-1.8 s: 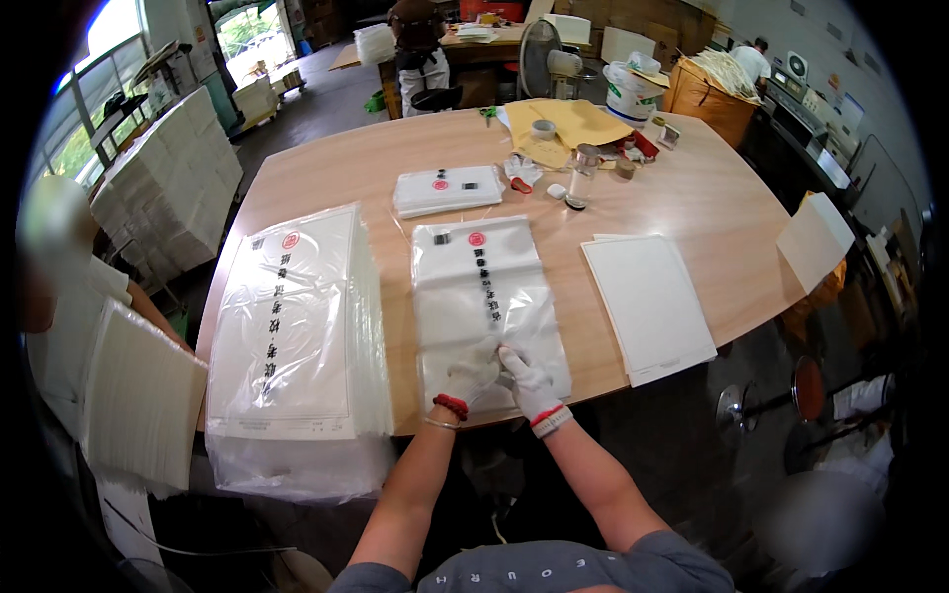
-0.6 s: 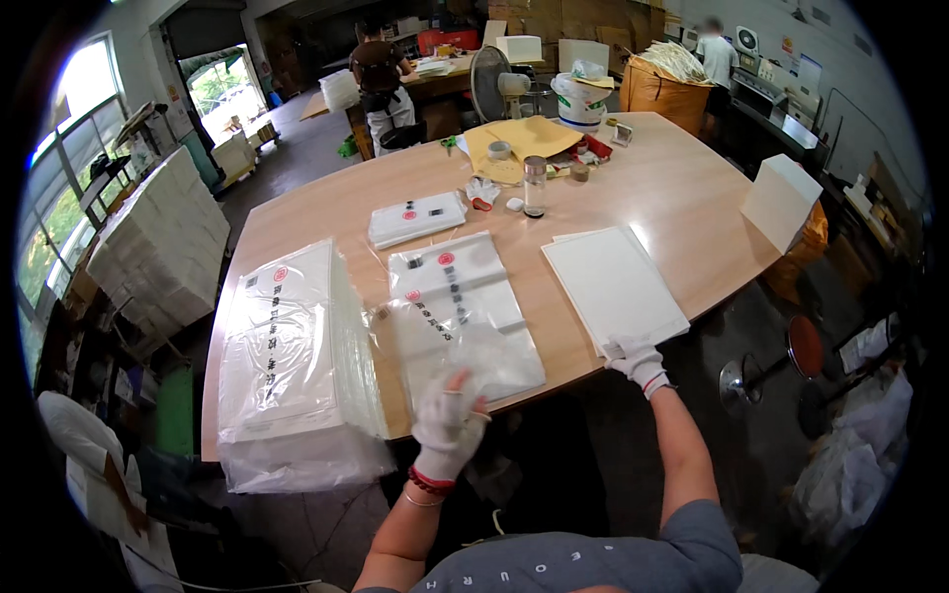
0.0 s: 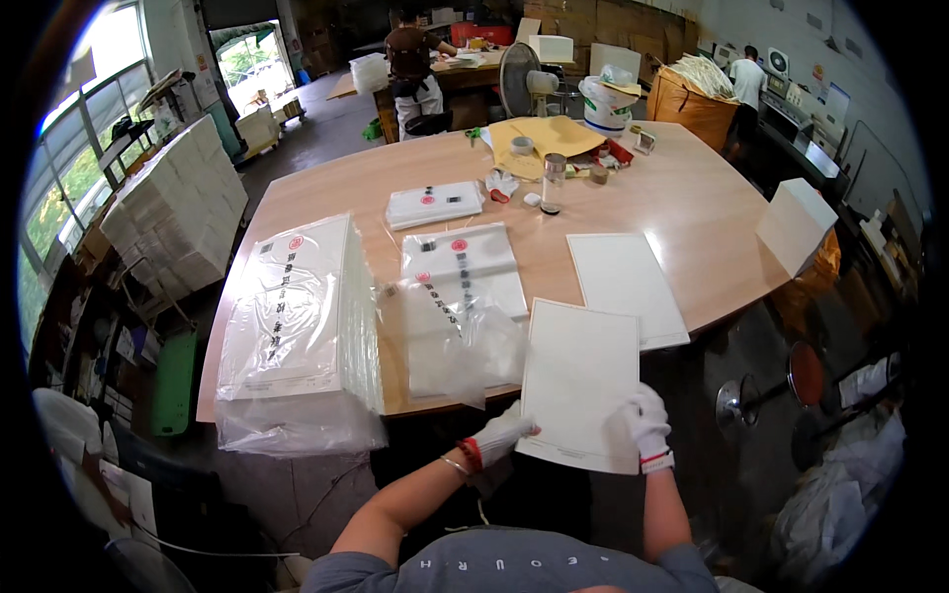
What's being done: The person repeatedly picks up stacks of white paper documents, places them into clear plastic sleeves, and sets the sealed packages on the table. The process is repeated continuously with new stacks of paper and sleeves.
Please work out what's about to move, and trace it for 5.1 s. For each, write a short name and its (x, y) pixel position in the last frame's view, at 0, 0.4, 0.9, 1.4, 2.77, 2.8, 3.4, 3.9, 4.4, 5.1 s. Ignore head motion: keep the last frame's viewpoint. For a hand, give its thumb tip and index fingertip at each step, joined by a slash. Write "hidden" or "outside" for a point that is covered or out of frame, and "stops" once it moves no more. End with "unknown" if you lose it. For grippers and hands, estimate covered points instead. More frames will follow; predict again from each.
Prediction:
clear printed plastic sleeve: (452, 332) (452, 332) (445, 321) (465, 317) (473, 432) (474, 431) (298, 319) stops
white paper document: (581, 385) (570, 374) (560, 360) (482, 393) (467, 425) (470, 427) (295, 300) stops
left hand: (540, 429)/(545, 408) (555, 449)/(555, 418) (481, 315)/(487, 304) (498, 386)/(503, 362) (435, 524)/(436, 521) (440, 520)/(441, 518) (224, 409)/(223, 410) (365, 452)/(371, 451) (483, 350)/(477, 345) (437, 325)/(439, 320)
right hand: (615, 414)/(611, 409) (567, 413)/(566, 404) (603, 426)/(603, 407) (527, 358)/(545, 336) (592, 512)/(582, 500) (600, 496)/(590, 487) (388, 391)/(375, 397) (429, 448)/(425, 449) (513, 456)/(508, 455) (517, 355)/(526, 349)

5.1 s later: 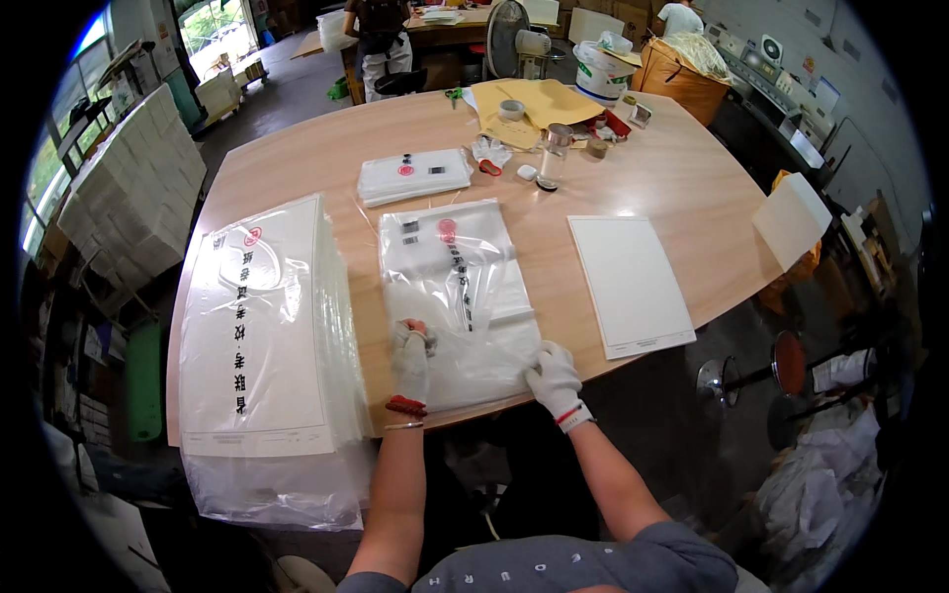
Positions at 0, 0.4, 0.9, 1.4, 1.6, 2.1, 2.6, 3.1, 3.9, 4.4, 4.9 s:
clear printed plastic sleeve: (460, 304) (450, 320) (449, 326) (454, 323) (454, 323) (454, 323) (448, 322) (450, 322) (474, 341) (492, 449) (488, 476)
white paper document: (630, 285) (630, 285) (630, 285) (639, 293) (629, 349) (584, 386) (577, 388) (562, 405) (494, 441) (491, 449) (487, 478)
left hand: (425, 329)/(427, 324) (468, 333)/(463, 308) (462, 387)/(441, 354) (566, 442)/(569, 434) (574, 412)/(580, 410) (569, 462)/(557, 423) (492, 378)/(476, 350) (528, 362)/(532, 340) (426, 416)/(420, 394) (454, 558)/(455, 545) (468, 561)/(473, 563)
right hand: (520, 363)/(529, 355) (460, 362)/(465, 355) (595, 342)/(604, 326) (622, 363)/(625, 355) (603, 413)/(606, 410) (603, 423)/(589, 410) (591, 428)/(586, 420) (592, 442)/(591, 427) (549, 401)/(557, 357) (575, 540)/(582, 500) (601, 507)/(594, 504)

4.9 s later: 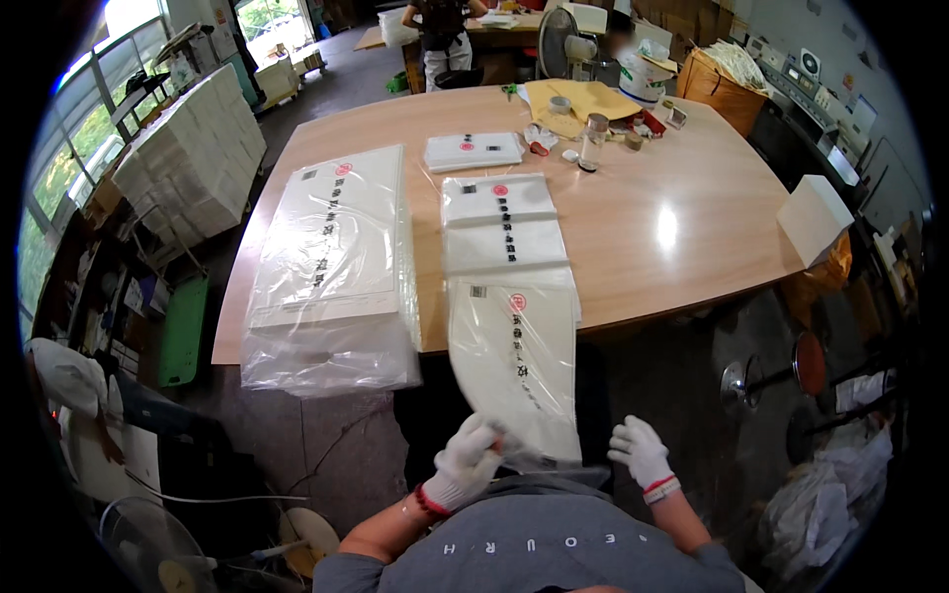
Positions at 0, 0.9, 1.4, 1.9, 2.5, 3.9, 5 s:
clear printed plastic sleeve: (517, 374) (326, 263) (331, 259) (324, 248) stops
white paper document: (517, 369) (323, 246) (329, 242) stops
glass bottle with metal lid: (592, 144) (592, 144) (592, 144) (592, 144) (592, 144) (619, 224) (534, 413)
left hand: (490, 452)/(494, 452) (262, 401)/(262, 398) (265, 296)/(256, 289) (367, 219)/(358, 190) (365, 249)/(367, 214) (374, 234)/(370, 203) (557, 439)/(539, 352)
right hand: (616, 437)/(609, 435) (432, 332)/(427, 341) (385, 243)/(390, 232) (545, 249)/(558, 234) (590, 199)/(617, 182) (592, 249)/(609, 232) (524, 451)/(519, 396)

